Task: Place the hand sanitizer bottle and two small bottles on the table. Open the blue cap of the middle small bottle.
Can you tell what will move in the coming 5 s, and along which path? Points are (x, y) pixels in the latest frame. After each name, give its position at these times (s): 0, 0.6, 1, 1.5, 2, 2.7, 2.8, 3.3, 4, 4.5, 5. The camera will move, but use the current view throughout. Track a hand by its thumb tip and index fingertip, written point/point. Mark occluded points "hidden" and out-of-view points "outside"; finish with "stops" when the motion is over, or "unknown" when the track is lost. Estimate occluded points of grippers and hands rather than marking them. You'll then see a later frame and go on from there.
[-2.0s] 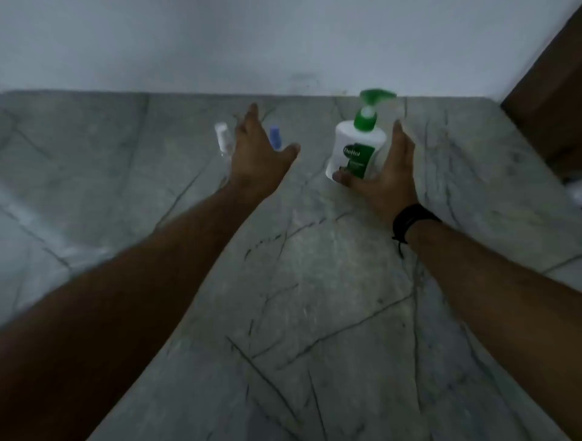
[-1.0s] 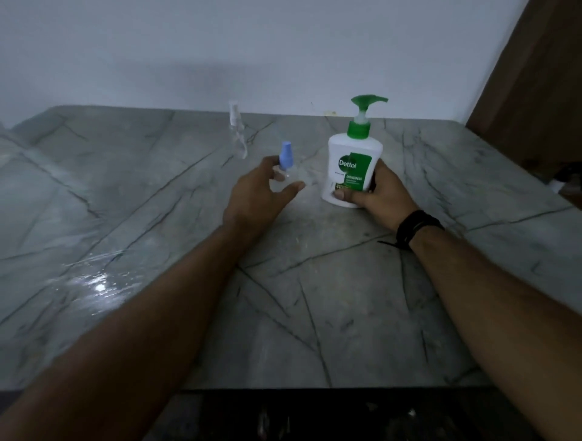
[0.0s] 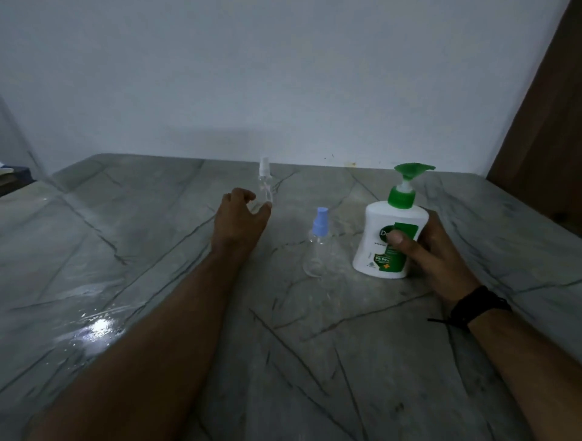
small round clear bottle: (317, 256) (317, 256) (317, 256) (317, 256) (317, 256) (305, 244) (307, 243) (311, 243) (308, 243) stops
blue spray cap: (320, 222) (320, 222) (320, 222) (320, 222) (320, 222) (307, 211) (308, 210) (309, 211) (310, 211) (306, 211) (289, 182)
small clear spray bottle with white cap: (266, 185) (266, 183) (252, 196) (233, 224) stops
left hand: (270, 203)/(253, 196) (277, 188)/(260, 184) (265, 208)/(247, 201) (249, 243)/(229, 235) (249, 246)/(227, 241) (265, 222)/(238, 204) (298, 226)/(285, 205) (305, 219)/(305, 203) (298, 214)/(297, 211) (301, 215)/(304, 205) (301, 193)/(284, 169)
right hand: (395, 236)/(395, 211) (401, 229)/(398, 208) (417, 220)/(433, 189) (407, 218)/(435, 196) (298, 263)/(341, 208) (290, 247)/(311, 221) (294, 247)/(312, 221) (297, 246)/(312, 219) (292, 245)/(309, 222) stops

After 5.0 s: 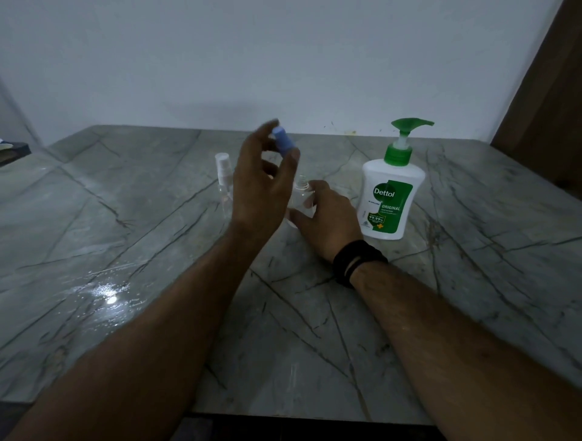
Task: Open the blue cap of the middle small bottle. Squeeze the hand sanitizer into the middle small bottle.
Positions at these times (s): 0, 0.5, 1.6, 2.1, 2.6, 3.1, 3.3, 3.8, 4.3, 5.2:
white Dettol bottle with green pump: (389, 189) (389, 189) (389, 189) (389, 189) (381, 188) (352, 191) (355, 192) (356, 201) (347, 208) (352, 219)
blue spray cap: (283, 140) (283, 190) hidden hidden hidden hidden hidden hidden hidden hidden
left hand: (294, 150)/(278, 126) (289, 194)/(289, 176) (302, 214)/(289, 204) (316, 207)/(290, 199) (315, 207)/(289, 198) (315, 209)/(289, 198) (318, 211)/(290, 197) (310, 169)/(302, 139) (305, 165)/(300, 155) (313, 182)/(289, 153)
right hand: (286, 208)/(306, 182) (285, 209)/(306, 185) (278, 191)/(296, 147) (355, 134)/(438, 61) (357, 173)/(427, 100) (335, 177)/(349, 114) (334, 179)/(361, 106) (325, 197)/(314, 129) (314, 204)/(308, 126) (315, 217)/(312, 147)

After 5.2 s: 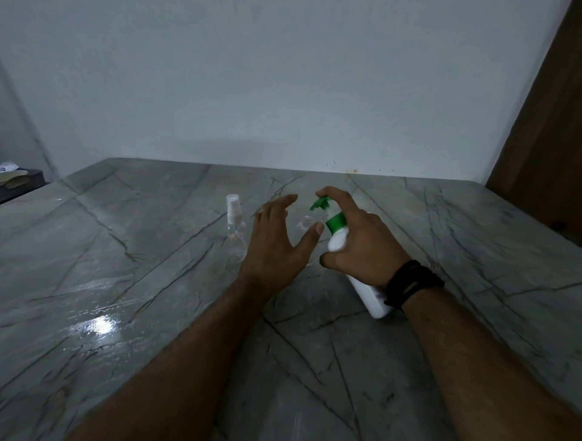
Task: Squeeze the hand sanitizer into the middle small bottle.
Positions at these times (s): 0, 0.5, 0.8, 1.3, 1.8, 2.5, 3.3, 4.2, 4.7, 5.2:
left hand: (318, 224)/(295, 195) (319, 234)/(302, 217) (315, 232)/(302, 214) (324, 238)/(307, 218) stops
right hand: (319, 258)/(317, 192) (319, 262)/(311, 203) (310, 261)/(304, 197) (321, 257)/(321, 202) stops

